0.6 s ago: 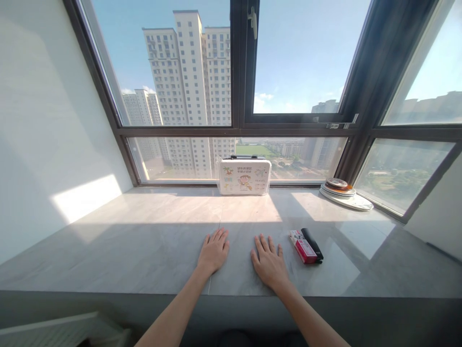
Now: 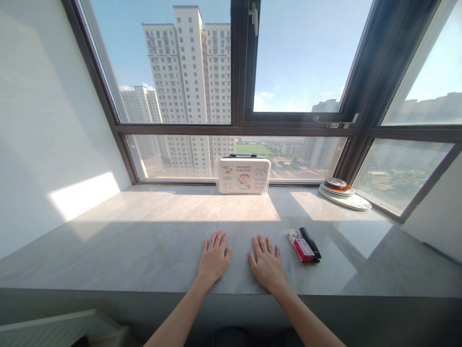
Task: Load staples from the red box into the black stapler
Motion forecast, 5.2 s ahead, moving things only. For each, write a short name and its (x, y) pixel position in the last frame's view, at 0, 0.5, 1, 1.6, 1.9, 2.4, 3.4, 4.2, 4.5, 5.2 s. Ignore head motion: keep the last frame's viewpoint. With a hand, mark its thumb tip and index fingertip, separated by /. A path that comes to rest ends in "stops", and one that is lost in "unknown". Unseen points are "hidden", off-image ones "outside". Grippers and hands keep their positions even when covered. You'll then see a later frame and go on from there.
black stapler: (310, 244) (310, 244) (310, 244) (310, 244) (310, 244) (310, 244) (311, 243) (254, 241) (267, 247) (268, 246)
red staple box: (302, 255) (302, 255) (302, 255) (302, 255) (302, 255) (302, 255) (303, 255) (237, 252) (236, 251) (233, 248)
red staple box: (304, 248) (304, 248) (304, 248) (304, 248) (304, 248) (304, 248) (304, 248) (237, 243) (232, 242) (210, 243)
red staple box: (303, 252) (303, 252) (303, 252) (303, 252) (303, 252) (303, 252) (303, 251) (238, 248) (231, 248) (223, 234)
small white patterned box: (293, 235) (293, 235) (293, 235) (293, 235) (293, 235) (293, 235) (295, 235) (240, 231) stops
left hand: (229, 248)/(228, 235) (231, 253)/(229, 239) (234, 258)/(230, 242) (238, 253)/(235, 238) (241, 243)/(241, 231) (242, 237)/(242, 226) (245, 251)/(243, 237) (243, 248)/(237, 236) (237, 245)/(232, 241) (217, 243)/(211, 249)

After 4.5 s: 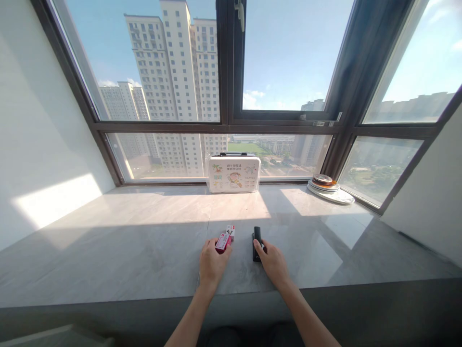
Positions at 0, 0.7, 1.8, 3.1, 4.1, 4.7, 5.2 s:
red staple box: (227, 250) (224, 247) (240, 258) (237, 264) (233, 260) (242, 262) (245, 265)
red staple box: (222, 241) (200, 244) (205, 247) stops
red staple box: (222, 248) (213, 233) stops
left hand: (228, 244)/(222, 240) (207, 243)/(201, 249) (244, 268)/(244, 251) (235, 273)/(233, 262) (235, 269)/(237, 257) (229, 257)/(225, 266) (236, 257)/(239, 256)
right hand: (258, 241)/(257, 247) (260, 242)/(258, 248) (252, 244)/(250, 234) (246, 258)/(248, 267) (236, 246)/(234, 248) (258, 252)/(262, 265) (269, 245)/(273, 250)

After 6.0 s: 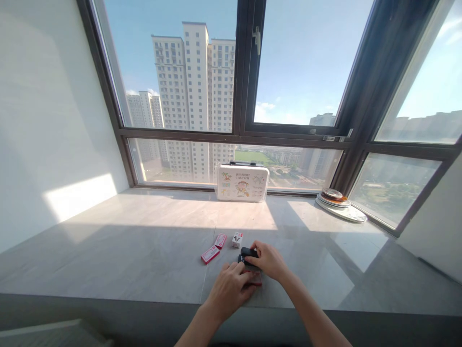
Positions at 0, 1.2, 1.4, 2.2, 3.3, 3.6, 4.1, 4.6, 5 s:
black stapler: (249, 256) (266, 264) (265, 262) (265, 263) (204, 255) stops
red staple box: (254, 280) (229, 252) (229, 251) hidden hidden hidden (194, 262) stops
red staple box: (210, 254) hidden hidden hidden hidden hidden hidden hidden (184, 261)
red staple box: (219, 241) (222, 240) (227, 237) (231, 237) (192, 240) stops
small white patterned box: (237, 240) (237, 240) (237, 239) (240, 239) (199, 243) stops
left hand: (253, 288)/(253, 278) (230, 253)/(228, 243) (231, 251)/(230, 239) (238, 251)/(240, 234) (192, 253)/(199, 244) (191, 253)/(199, 244) (187, 252)/(196, 243) (187, 252)/(194, 243) (183, 249)/(188, 242)
right hand: (248, 260)/(253, 254) (261, 256)/(266, 260) (261, 251)/(265, 255) (264, 254)/(266, 255) (205, 254)/(202, 257) (205, 253)/(203, 255) (205, 253)/(202, 260) (206, 251)/(204, 261) (249, 249)/(245, 248)

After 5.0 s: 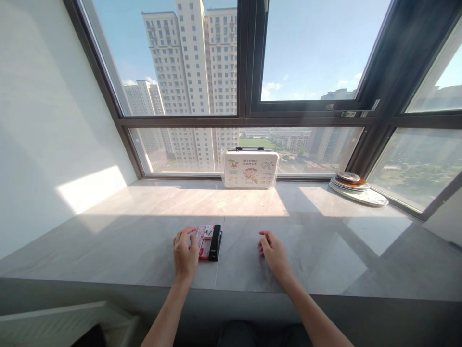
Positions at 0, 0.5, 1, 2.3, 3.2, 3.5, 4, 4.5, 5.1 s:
black stapler: (215, 243) (215, 243) (215, 243) (215, 243) (215, 243) (215, 243) (215, 243) (215, 243) (252, 246)
left hand: (195, 238)/(199, 231) (252, 249)/(252, 236) (248, 244)/(248, 233) unknown
right hand: (263, 237)/(258, 235) (267, 250)/(266, 235) unknown

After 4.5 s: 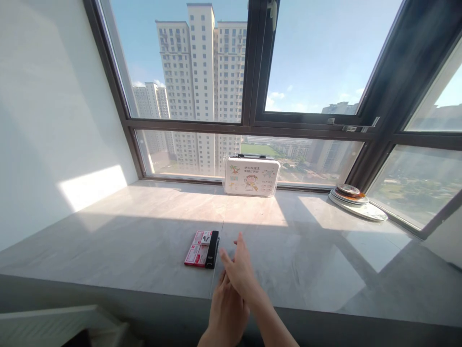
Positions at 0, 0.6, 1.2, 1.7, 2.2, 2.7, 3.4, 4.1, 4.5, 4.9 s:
black stapler: (212, 250) (248, 255) (265, 253) stops
red staple box: (201, 255) (201, 255) (201, 255) (227, 278) (261, 274) (250, 272) (262, 277) (259, 275) stops
left hand: (248, 289)/(250, 268) (248, 277)/(252, 260) (242, 272)/(240, 252) (227, 286)/(230, 275) (246, 280)/(248, 262) (246, 282)/(247, 262) (244, 265)/(245, 265) (242, 262)/(241, 256) stops
right hand: (224, 249)/(239, 233) (247, 256)/(245, 250) (302, 252)/(285, 243) (262, 272)/(258, 278) (273, 266)/(275, 271) (258, 269)/(255, 268) (262, 282)/(263, 267) (249, 253)/(247, 252) (252, 261)/(249, 256) (287, 248)/(281, 247)

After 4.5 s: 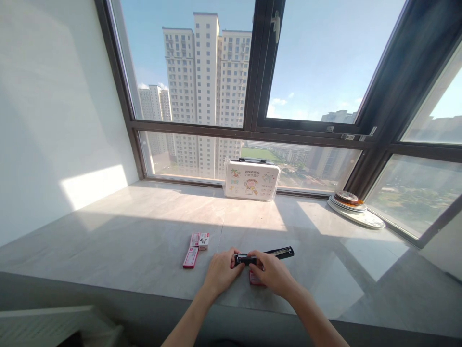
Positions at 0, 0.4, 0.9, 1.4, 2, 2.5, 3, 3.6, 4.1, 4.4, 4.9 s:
black stapler: (263, 256) (265, 257) (247, 256) (283, 261) (263, 271) (259, 269) stops
red staple box: (256, 279) (256, 279) (256, 279) (267, 280) (252, 276) (255, 283) stops
red staple box: (191, 257) (191, 257) (191, 257) (191, 257) (191, 257) (192, 257) (234, 272) (259, 280) stops
red staple box: (194, 240) (194, 240) (194, 240) (194, 240) (194, 240) (194, 240) (194, 240) (196, 240) (219, 275) (251, 271) (250, 270)
left hand: (243, 265)/(240, 259) (244, 265)/(242, 259) (243, 265)/(240, 262) (255, 284)/(274, 269) (248, 293)/(249, 260) (188, 260)/(194, 249) (231, 284)/(231, 269) (203, 243)/(206, 236) (221, 284)/(219, 276) (256, 290)/(256, 260) (207, 234)/(205, 240)
right hand: (253, 265)/(249, 259) (287, 252)/(282, 252) (246, 259)/(249, 253) (277, 254)/(282, 254) (264, 262)/(259, 261) (267, 259)/(263, 257) (262, 263)/(261, 262) (263, 263)/(262, 263) (263, 264)/(261, 264) (263, 264)/(260, 265) (262, 274)/(263, 266)

